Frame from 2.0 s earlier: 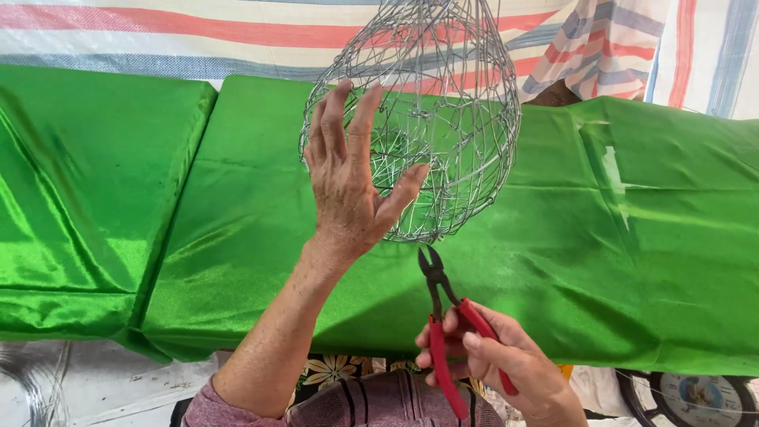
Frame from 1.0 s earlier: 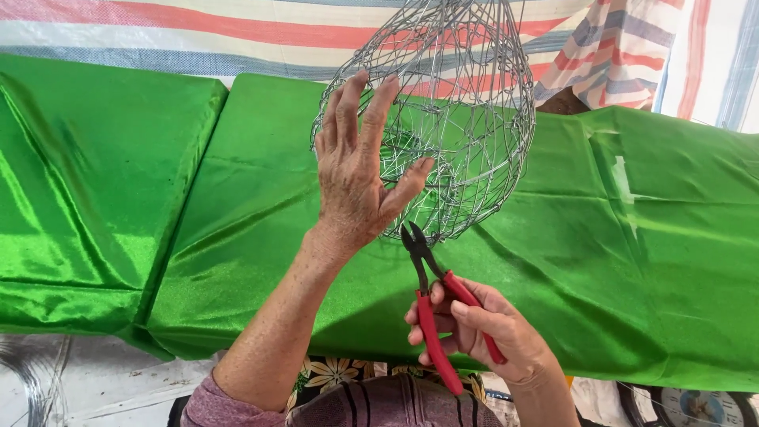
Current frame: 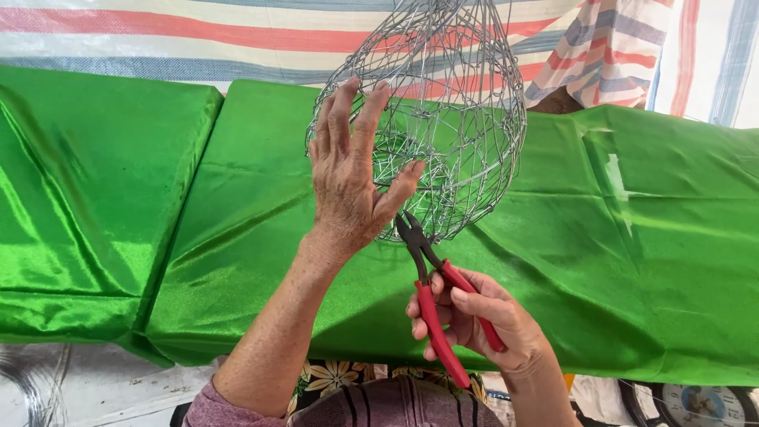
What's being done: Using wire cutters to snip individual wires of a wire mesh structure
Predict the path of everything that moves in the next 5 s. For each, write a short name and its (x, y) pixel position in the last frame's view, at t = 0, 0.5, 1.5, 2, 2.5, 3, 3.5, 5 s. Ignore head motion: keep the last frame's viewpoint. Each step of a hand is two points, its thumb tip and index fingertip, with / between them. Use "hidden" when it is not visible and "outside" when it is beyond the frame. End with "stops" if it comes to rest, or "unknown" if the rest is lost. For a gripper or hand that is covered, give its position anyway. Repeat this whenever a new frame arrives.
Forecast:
silver wire mesh vase: (421, 128) (420, 127) (427, 130) (434, 111) (429, 124) (432, 124) stops
red-handled wire cutters: (435, 276) (436, 273) (531, 133) (542, 155) (572, 200) (456, 307) (414, 288) (415, 286)
left hand: (419, 159)/(382, 92) (421, 160)/(381, 93) (353, 154)/(318, 122) (319, 78)/(325, 58) (290, 154)/(288, 139) (368, 247)/(364, 224) (387, 231)/(389, 234) (389, 237)/(390, 246)
right hand: (450, 296)/(435, 294) (438, 292)/(431, 292) (517, 144)/(516, 133) (531, 164)/(531, 154) (560, 211)/(566, 200) (461, 334)/(446, 335) (424, 306)/(408, 303) (414, 302)/(414, 308)

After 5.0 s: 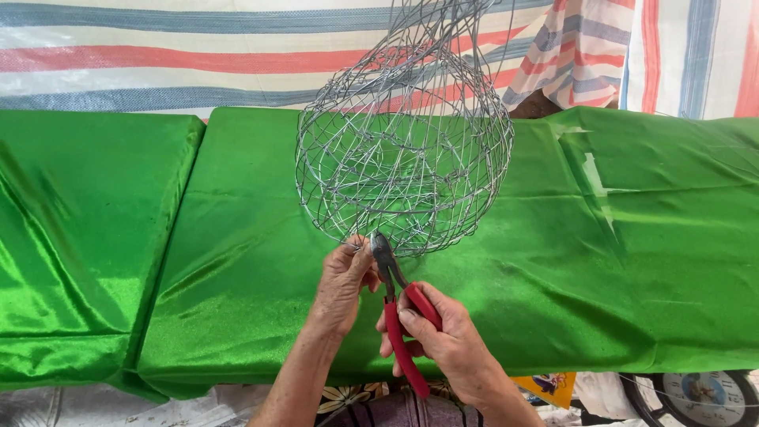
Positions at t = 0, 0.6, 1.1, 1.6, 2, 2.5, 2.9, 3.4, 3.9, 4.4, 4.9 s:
silver wire mesh vase: (407, 142) (405, 141) (404, 143) (407, 138) (410, 113) (412, 133) (409, 138) stops
red-handled wire cutters: (398, 297) (484, 300) (549, 227) (506, 144) (526, 145) (506, 198) (536, 246) (386, 309) (367, 285) stops
left hand: (372, 250)/(374, 258) (384, 257)/(383, 247) (375, 254)/(370, 240) (303, 188)/(292, 171) (285, 134)/(284, 122) (299, 117)/(312, 110) (284, 212)/(297, 213) (345, 237)/(352, 220) (346, 237)/(361, 225) (349, 237)/(362, 225) (353, 240)/(364, 228)
right hand: (398, 313)/(400, 319) (489, 322)/(482, 322) (542, 240)/(532, 229) (493, 151)/(491, 138) (512, 156)/(517, 139) (499, 209)/(503, 198) (522, 265)/(520, 253) (392, 329)/(379, 326) (371, 304)/(361, 299) (365, 300)/(358, 297) (366, 292)/(353, 295)

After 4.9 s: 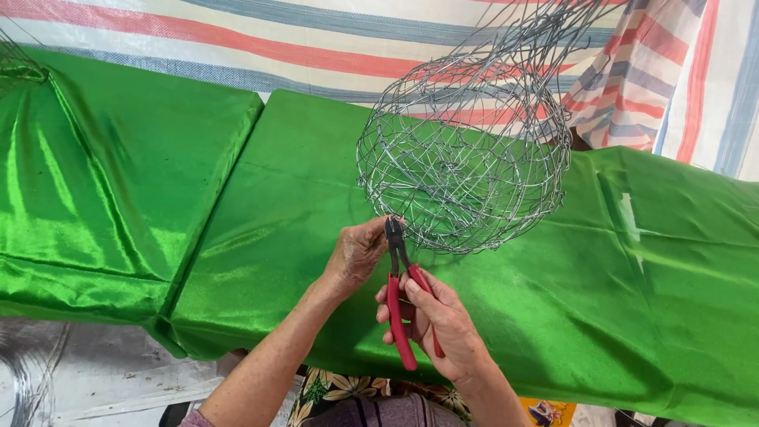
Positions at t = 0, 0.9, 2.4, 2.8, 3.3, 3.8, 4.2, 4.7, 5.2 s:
red-handled wire cutters: (403, 276) (421, 317) (448, 304) (445, 303) (448, 302) (439, 295) (438, 297) (444, 303) (491, 314)
left hand: (391, 234)/(404, 224) (393, 235)/(400, 217) (415, 251)/(422, 233) (415, 248)/(422, 235) (414, 250)/(420, 237) (413, 251)/(419, 236) (414, 251)/(420, 237) (419, 249)/(425, 241) (404, 242)/(400, 226)
right hand: (406, 282)/(391, 284) (427, 335)/(416, 336) (458, 317)/(445, 319) (456, 316)/(445, 318) (456, 315)/(445, 316) (444, 305)/(431, 306) (435, 305)/(423, 306) (449, 317)/(437, 318) (499, 333)/(486, 334)

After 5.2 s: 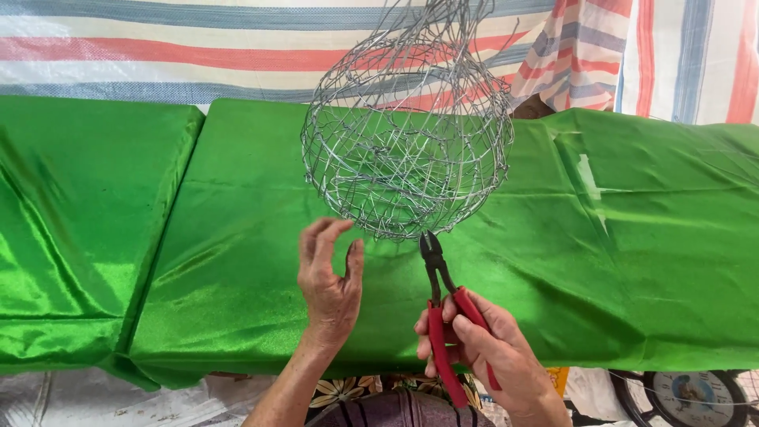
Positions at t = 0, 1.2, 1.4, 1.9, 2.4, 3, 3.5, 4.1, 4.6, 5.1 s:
silver wire mesh vase: (409, 128) (410, 130) (408, 129) (408, 129) (408, 126) (410, 125) (412, 126) (415, 107) (415, 114) (415, 117)
red-handled wire cutters: (446, 301) (447, 286) (447, 277) (453, 276) (452, 269) (448, 290) (522, 162) (514, 174) (518, 189) (515, 191)
left hand: (357, 240)/(350, 224) (388, 205)/(355, 185) (383, 204)/(354, 190) (382, 206)/(355, 193) (377, 206)/(355, 196) (376, 205)/(353, 191) (382, 198)/(353, 191) (350, 156)/(339, 155) (341, 168)/(329, 131) (341, 162)/(331, 129)
right hand: (455, 319)/(444, 322) (459, 307)/(444, 304) (460, 296)/(447, 298) (466, 293)/(452, 293) (464, 282)/(452, 284) (461, 304)/(454, 307) (518, 159)/(515, 157) (510, 178)/(510, 170) (517, 188)/(516, 186) (514, 190)/(512, 188)

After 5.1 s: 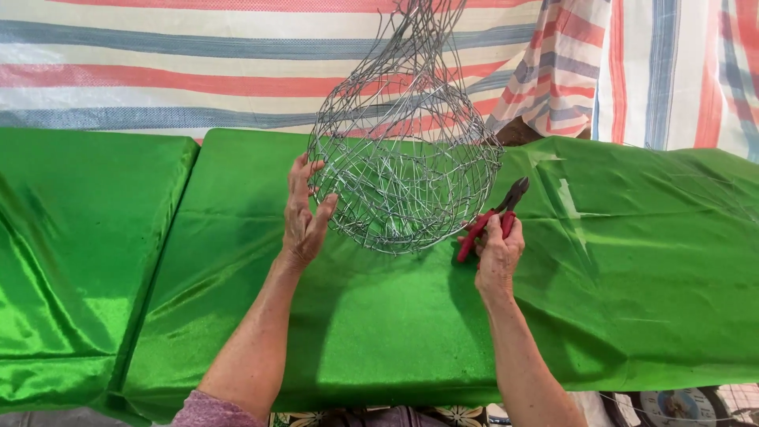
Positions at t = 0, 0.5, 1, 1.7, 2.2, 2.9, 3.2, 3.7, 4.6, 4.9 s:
red-handled wire cutters: (499, 217) (512, 226) (452, 310) (436, 317) (438, 323) (436, 324) (440, 325) (442, 323) (450, 304) (466, 295)
left hand: (333, 195)/(323, 162) (330, 197)/(319, 162) (320, 194)/(308, 165) (346, 257)/(340, 234) (371, 252)/(340, 219) (387, 226)/(350, 195) (385, 226)/(350, 198) (380, 229)/(346, 200) (378, 225)/(333, 197) (406, 221)/(362, 176)
right hand: (498, 217)/(496, 215) (508, 227)/(506, 222) (457, 331)/(442, 323) (442, 336)/(426, 328) (447, 341)/(427, 336) (441, 342)/(429, 341) (444, 345)/(432, 342) (447, 342)/(435, 340) (455, 323)/(438, 320) (467, 314)/(453, 305)

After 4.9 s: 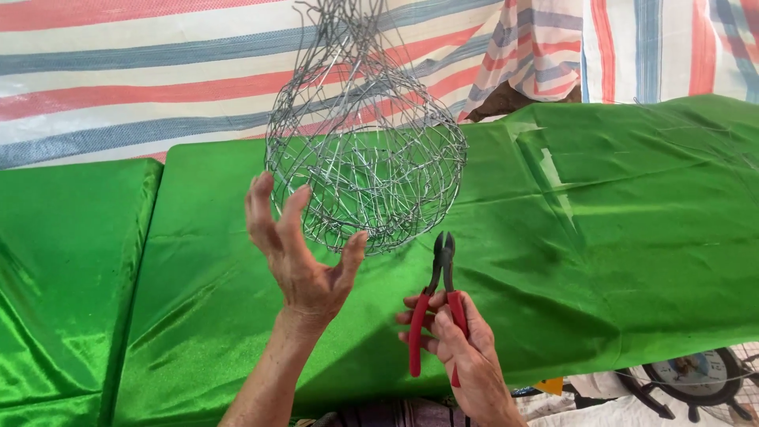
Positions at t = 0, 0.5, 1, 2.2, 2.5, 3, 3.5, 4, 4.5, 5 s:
red-handled wire cutters: (439, 295) (446, 259) (446, 256) (453, 248) (451, 247) (457, 244) (463, 244) (478, 240) (483, 263) (478, 137)
left hand: (360, 232)/(305, 190) (439, 158)/(446, 133) (432, 174)/(422, 136) (434, 182)/(427, 143) (437, 178)/(428, 147) (439, 178)/(432, 153) (428, 168)/(425, 159) (437, 173)/(440, 153) (431, 181)/(417, 154) (314, 160)/(292, 138)
right hand: (440, 315)/(426, 307) (450, 274)/(434, 267) (451, 270)/(435, 266) (463, 262)/(444, 263) (457, 261)/(440, 260) (467, 256)/(445, 254) (468, 257)/(455, 255) (491, 253)/(475, 256) (483, 284)/(471, 278) (467, 142)/(466, 141)

